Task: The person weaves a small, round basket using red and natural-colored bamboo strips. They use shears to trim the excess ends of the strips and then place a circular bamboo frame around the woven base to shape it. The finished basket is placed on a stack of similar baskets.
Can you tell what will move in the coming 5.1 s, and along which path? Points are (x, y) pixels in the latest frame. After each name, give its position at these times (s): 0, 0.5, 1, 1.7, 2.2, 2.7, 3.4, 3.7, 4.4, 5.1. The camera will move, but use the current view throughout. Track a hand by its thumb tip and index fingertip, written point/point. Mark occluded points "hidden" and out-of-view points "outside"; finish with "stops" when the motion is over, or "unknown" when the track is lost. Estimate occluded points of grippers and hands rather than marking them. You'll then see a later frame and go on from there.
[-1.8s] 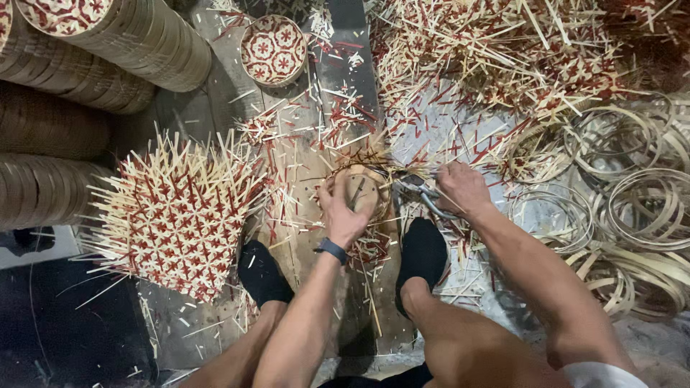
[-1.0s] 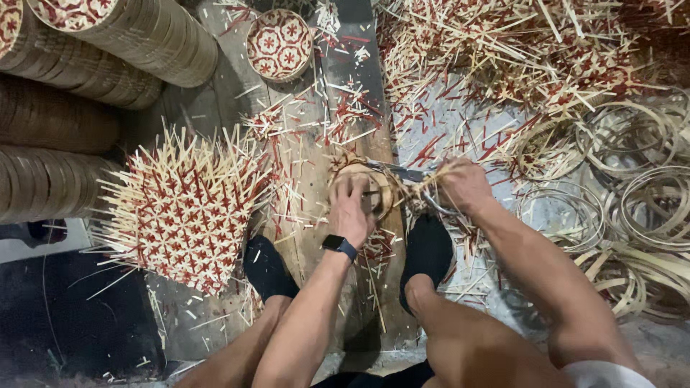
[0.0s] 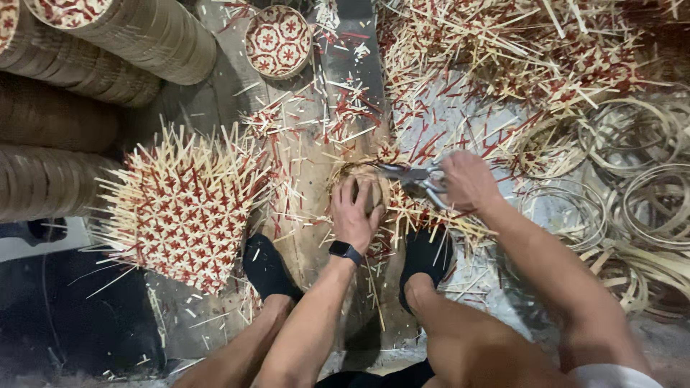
metal shears: (418, 177) (419, 176) (414, 175) (432, 183) (560, 176) (538, 76) (466, 151) stops
round wooden mold: (363, 191) (364, 193) (366, 195) (366, 192) (353, 182) (351, 185) (377, 208) (378, 210) (377, 206) (372, 193)
small round woven basket: (363, 191) (364, 191) (366, 194) (366, 192) (353, 182) (351, 184) (377, 206) (378, 208) (377, 205) (373, 193)
clump of bamboo trimmings: (429, 216) (429, 216) (429, 209) (431, 197) (478, 121) (540, 22) hidden hidden hidden hidden
left hand: (380, 208)/(369, 178) (383, 202)/(357, 179) (384, 209)/(363, 177) (372, 214)/(375, 182) (370, 195)/(342, 171) (360, 197)/(339, 175) (376, 173)/(369, 170) (377, 179)/(371, 175) (353, 198)/(347, 195) (360, 213)/(364, 210)
right hand: (438, 186)/(454, 172) (434, 190)/(451, 167) (444, 192)/(450, 176) (456, 183)/(456, 177) (546, 186)/(569, 195) (525, 87)/(546, 89) (394, 193)/(398, 190) (397, 194)/(400, 190) (403, 203)/(401, 204) (397, 207)/(397, 213)

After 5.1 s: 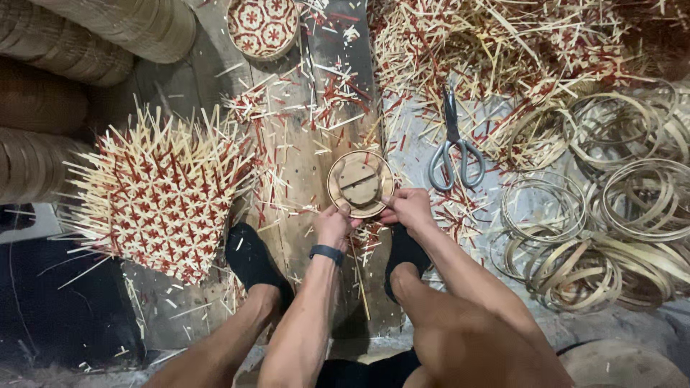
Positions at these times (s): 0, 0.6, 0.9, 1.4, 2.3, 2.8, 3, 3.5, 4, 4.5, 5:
round wooden mold: (359, 183) (369, 189) hidden hidden (358, 182) (407, 169) (409, 192) (404, 214) (412, 224) (411, 222) (389, 204)
small round woven basket: (360, 183) (354, 192) (367, 204) (357, 191) (345, 181) (334, 180) (338, 181) (340, 154) (271, 30) (269, 31) (266, 25)
left hand: (346, 204)/(350, 201) (333, 177)/(333, 164) (350, 187)/(348, 169) (355, 181)/(343, 160) (324, 173)/(326, 161) (297, 185)/(300, 175) (311, 197)/(306, 184) (319, 189)/(334, 178) (281, 85)/(282, 65) (274, 80)/(282, 65) (335, 134)/(322, 126)
right hand: (383, 197)/(383, 204) (356, 206)/(373, 161) (389, 162)/(362, 186) (359, 194)/(362, 157) (342, 206)/(367, 156) (421, 175)/(415, 153) (419, 200)/(415, 177) (412, 224)/(412, 195) (425, 233)/(417, 206) (425, 230)/(417, 206) (403, 211)/(397, 186)

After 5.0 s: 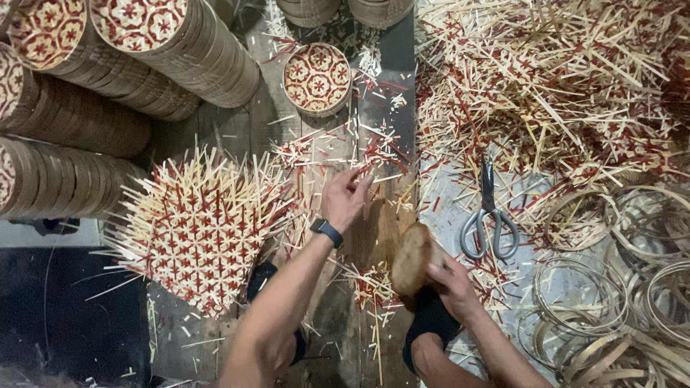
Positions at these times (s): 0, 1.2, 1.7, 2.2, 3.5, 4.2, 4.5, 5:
metal shears: (488, 210) (467, 225) (451, 216) (478, 213) (481, 248) stops
round wooden mold: (414, 259) (382, 258) (382, 258) (382, 258) (378, 245) (394, 219) (386, 222) (386, 222)
small round woven basket: (317, 77) (362, 151) (384, 194) (363, 172) (312, 81) stops
short stack of woven baskets: (318, 85) (362, 157) (384, 200) (363, 179) (313, 90) stops
red and natural woven bamboo mat: (203, 237) (203, 237) (203, 237) (203, 237) (203, 237) (214, 216) (223, 213) (291, 198)
left hand: (366, 181)/(355, 171) (338, 163)/(334, 159) (360, 207)/(350, 194) (342, 186)/(338, 179) (275, 225)/(240, 200) (229, 233)/(178, 261) (226, 244)/(196, 259) (250, 206)/(241, 203)
right hand: (427, 268)/(423, 241) (462, 248)/(487, 243) (451, 236)/(472, 222) (459, 233)/(487, 234) (377, 268)/(389, 221) (415, 224)/(415, 218) (409, 235)/(408, 240) (462, 222)/(436, 209)

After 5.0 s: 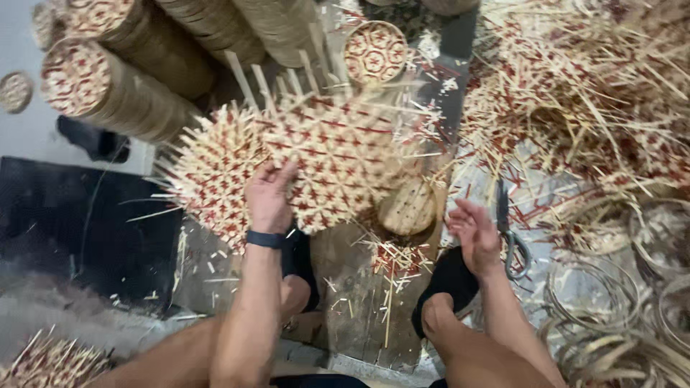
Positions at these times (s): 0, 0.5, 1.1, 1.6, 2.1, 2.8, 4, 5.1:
red and natural woven bamboo mat: (332, 160) (402, 202) (393, 208) (383, 201) (407, 197) stops
bamboo ring frame: hidden hidden hidden hidden (450, 241) (445, 285) (406, 215) (397, 203)
left hand: (288, 164)/(280, 161) (374, 201)/(363, 179) (362, 210)/(349, 202) (355, 206)/(325, 179) (424, 163)/(437, 170) (408, 165)/(410, 217) (371, 164)/(376, 172) (367, 194)/(362, 186)
right hand: (484, 216)/(460, 203) (458, 238)/(458, 233) (491, 237)/(499, 230) (563, 226)/(563, 227) (507, 265)/(488, 247) (427, 228)/(426, 217) (434, 199)/(437, 203) (431, 198)/(436, 197)

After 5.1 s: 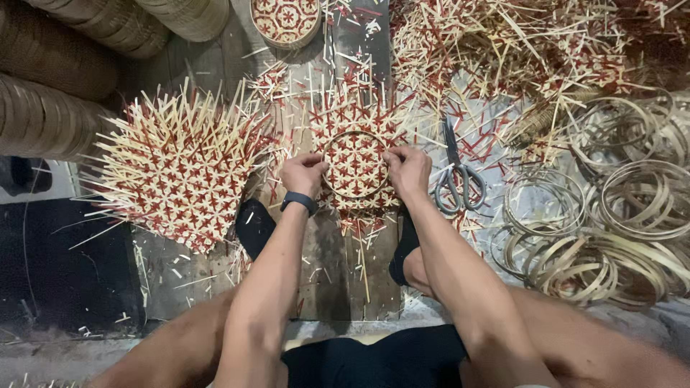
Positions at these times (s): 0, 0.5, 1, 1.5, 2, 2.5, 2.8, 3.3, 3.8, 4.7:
metal shears: (455, 167) (455, 167) (455, 167) (455, 167) (455, 167) (455, 167) (455, 167) (455, 167) (455, 167) (450, 180)
red and natural woven bamboo mat: (356, 160) (356, 160) (356, 160) (358, 152) (367, 158) (361, 162) (358, 164) (352, 168) (364, 150) (370, 164)
bamboo ring frame: (356, 165) (357, 162) (360, 161) (362, 164) (370, 171) (365, 176) (361, 177) (357, 180) (367, 154) (361, 175)
left hand: (324, 163)/(318, 156) (328, 161)/(321, 156) (332, 158)/(325, 156) (343, 140)/(339, 131) (362, 135)/(364, 134) (362, 136)/(355, 145) (358, 136)/(343, 131) (331, 162)/(329, 165) (352, 143)/(343, 124) (379, 196)/(357, 161)
right hand: (386, 152)/(391, 150) (386, 154)/(390, 150) (390, 152)/(395, 149) (367, 179)/(368, 201) (357, 200)/(360, 217) (386, 152)/(392, 164) (369, 124)/(371, 124) (337, 143)/(354, 147) (485, 92)/(498, 98) (446, 209)/(452, 202)

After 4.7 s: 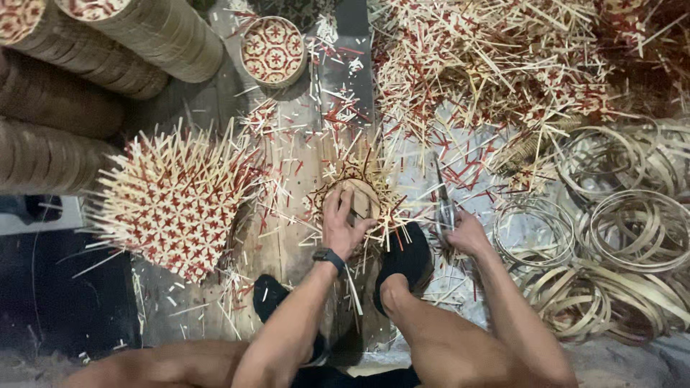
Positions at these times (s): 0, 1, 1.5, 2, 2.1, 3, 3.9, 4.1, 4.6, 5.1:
metal shears: (444, 205) (418, 220) (416, 195) (419, 197) (411, 194) (402, 188) (406, 185) (398, 184) (387, 179) (389, 178)
round wooden mold: (355, 203) (363, 190) (362, 192) (359, 193) (361, 195) (362, 203) (353, 199) (358, 202) (352, 198) (351, 196)
left hand: (373, 221)/(350, 187) (378, 201)/(353, 177) (377, 208)/(359, 179) (377, 210)/(364, 180) (378, 209)/(369, 180) (370, 221)/(377, 205) (367, 209)/(341, 183) (373, 214)/(358, 184) (372, 213)/(365, 186) (367, 216)/(368, 195)
right hand: (444, 233)/(450, 225) (419, 231)/(436, 234) (438, 212)/(446, 205) (427, 207)/(455, 197) (418, 206)/(433, 189) (430, 184)/(433, 180) (438, 197)/(444, 188) (426, 191)/(431, 182) (415, 192)/(424, 198) (413, 188)/(420, 191)

